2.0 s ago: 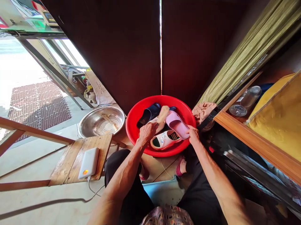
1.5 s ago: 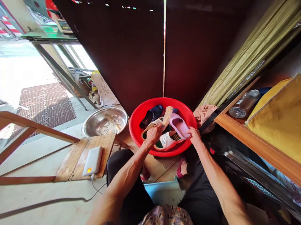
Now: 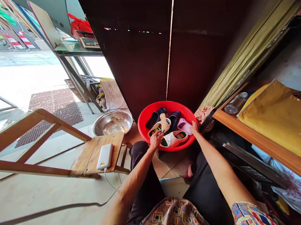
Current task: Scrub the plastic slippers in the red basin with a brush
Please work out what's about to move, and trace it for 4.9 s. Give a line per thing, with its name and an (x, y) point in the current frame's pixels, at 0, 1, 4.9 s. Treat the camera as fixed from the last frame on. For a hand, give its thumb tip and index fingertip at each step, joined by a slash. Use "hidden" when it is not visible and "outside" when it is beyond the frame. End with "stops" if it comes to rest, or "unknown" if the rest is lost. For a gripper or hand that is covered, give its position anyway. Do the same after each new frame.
scrub brush with blue handle: (163, 124) (156, 104) (153, 103)
left hand: (163, 133)/(162, 131) (155, 113)/(155, 113) (155, 111)/(156, 111)

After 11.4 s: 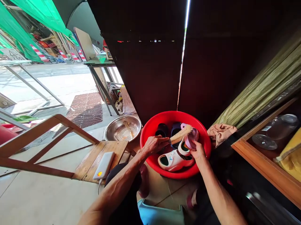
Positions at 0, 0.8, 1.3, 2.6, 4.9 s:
scrub brush with blue handle: (179, 136) (179, 141) (179, 143) (165, 137) (170, 139)
pink plastic slipper: (190, 136) (180, 141) (176, 144) (178, 144) (181, 152)
left hand: (167, 142)/(168, 140) (169, 143)/(169, 142) (168, 147)/(168, 147) (163, 141)/(161, 144) (163, 144)/(164, 144)
right hand: (190, 140)/(190, 138) (185, 147)/(184, 144) (186, 149)/(184, 147) (187, 153)/(182, 148) (183, 156)/(183, 155)

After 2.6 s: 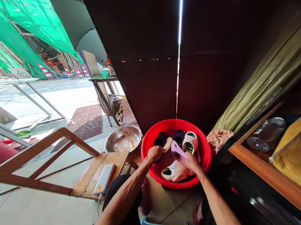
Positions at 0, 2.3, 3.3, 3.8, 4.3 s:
scrub brush with blue handle: (166, 146) (171, 147) (176, 157) (182, 175) (186, 159)
pink plastic slipper: (179, 152) (182, 160) (190, 159) (189, 154) hidden
left hand: (164, 150)/(162, 153) (165, 152)/(165, 152) (167, 169)/(170, 166) (172, 194)/(175, 188) (185, 164)/(183, 167)
right hand: (188, 161)/(184, 156) (185, 164)/(185, 163) (192, 168)/(194, 165) (190, 170)/(192, 161) unknown

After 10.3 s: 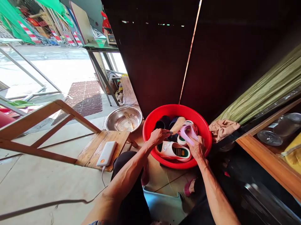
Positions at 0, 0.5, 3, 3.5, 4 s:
scrub brush with blue handle: (176, 127) (168, 124) (196, 127) (181, 131) (181, 132)
pink plastic slipper: (189, 135) (181, 135) (174, 138) (174, 138) (171, 136)
left hand: (169, 133)/(169, 133) (167, 130)/(165, 133) (189, 158)/(188, 139) unknown

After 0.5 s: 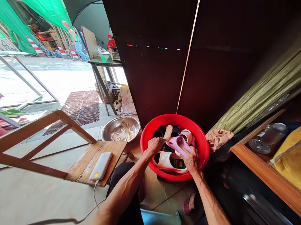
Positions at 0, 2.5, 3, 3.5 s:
scrub brush with blue handle: (167, 134) (194, 137) (179, 141) (180, 143)
pink plastic slipper: (180, 146) (173, 149) (173, 149) (170, 147)
left hand: (166, 141)/(164, 143) (188, 170)/(187, 150) unknown
right hand: (183, 153)/(182, 149) (188, 157)/(190, 151) (185, 155)/(186, 153) (182, 155)/(185, 151)

